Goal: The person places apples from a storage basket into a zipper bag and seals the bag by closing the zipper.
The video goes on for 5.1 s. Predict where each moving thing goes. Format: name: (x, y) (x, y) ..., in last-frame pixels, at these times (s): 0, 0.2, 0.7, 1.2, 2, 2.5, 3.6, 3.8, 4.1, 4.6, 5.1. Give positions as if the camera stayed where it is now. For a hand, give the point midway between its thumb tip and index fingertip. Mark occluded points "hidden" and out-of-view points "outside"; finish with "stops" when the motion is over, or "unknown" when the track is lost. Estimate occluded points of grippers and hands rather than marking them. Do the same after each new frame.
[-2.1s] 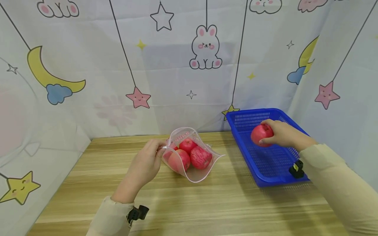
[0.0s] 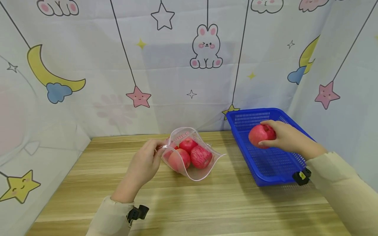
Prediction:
red apple: (261, 136) (262, 136) (262, 136) (262, 137) (262, 138) (261, 139) (259, 140) (259, 141) (257, 141) (254, 142) (251, 143)
right hand: (254, 134) (255, 135) (255, 134) (255, 135) (255, 136) (254, 137) (252, 138) (251, 139) (249, 140) (247, 142) (245, 143)

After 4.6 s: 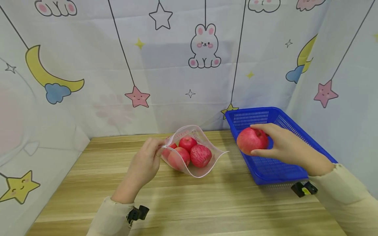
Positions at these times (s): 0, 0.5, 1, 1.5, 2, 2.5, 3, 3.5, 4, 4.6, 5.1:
red apple: (252, 141) (250, 141) (246, 143) (241, 146) (235, 149) (230, 153) (222, 156) (215, 159) (208, 159) (200, 176) (200, 176)
right hand: (246, 140) (244, 142) (240, 143) (237, 147) (231, 150) (225, 153) (218, 157) (212, 161) (205, 162) (208, 156) (209, 160)

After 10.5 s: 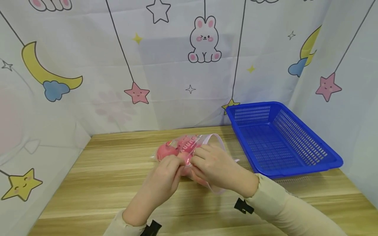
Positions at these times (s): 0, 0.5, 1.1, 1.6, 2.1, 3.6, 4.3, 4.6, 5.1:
right hand: (190, 163) (191, 164) (192, 164) (194, 163) (194, 164) (195, 165) stops

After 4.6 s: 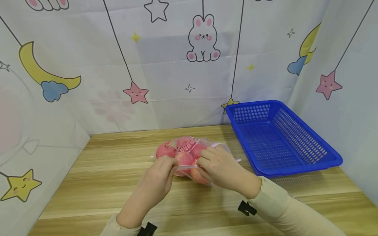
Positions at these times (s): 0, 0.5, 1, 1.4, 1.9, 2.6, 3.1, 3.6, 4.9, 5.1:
right hand: (196, 164) (197, 164) (198, 164) (199, 165) (200, 165) (202, 167) (204, 167) (207, 168) (210, 168) (211, 168)

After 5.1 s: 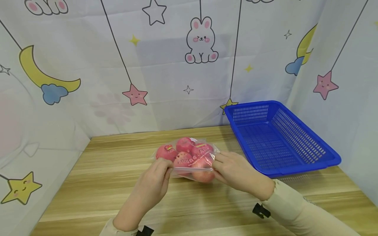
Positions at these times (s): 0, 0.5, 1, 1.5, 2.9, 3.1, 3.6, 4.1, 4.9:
right hand: (210, 169) (212, 168) (213, 167) (214, 166) (218, 166) (218, 166) (220, 166) (221, 165) (224, 165)

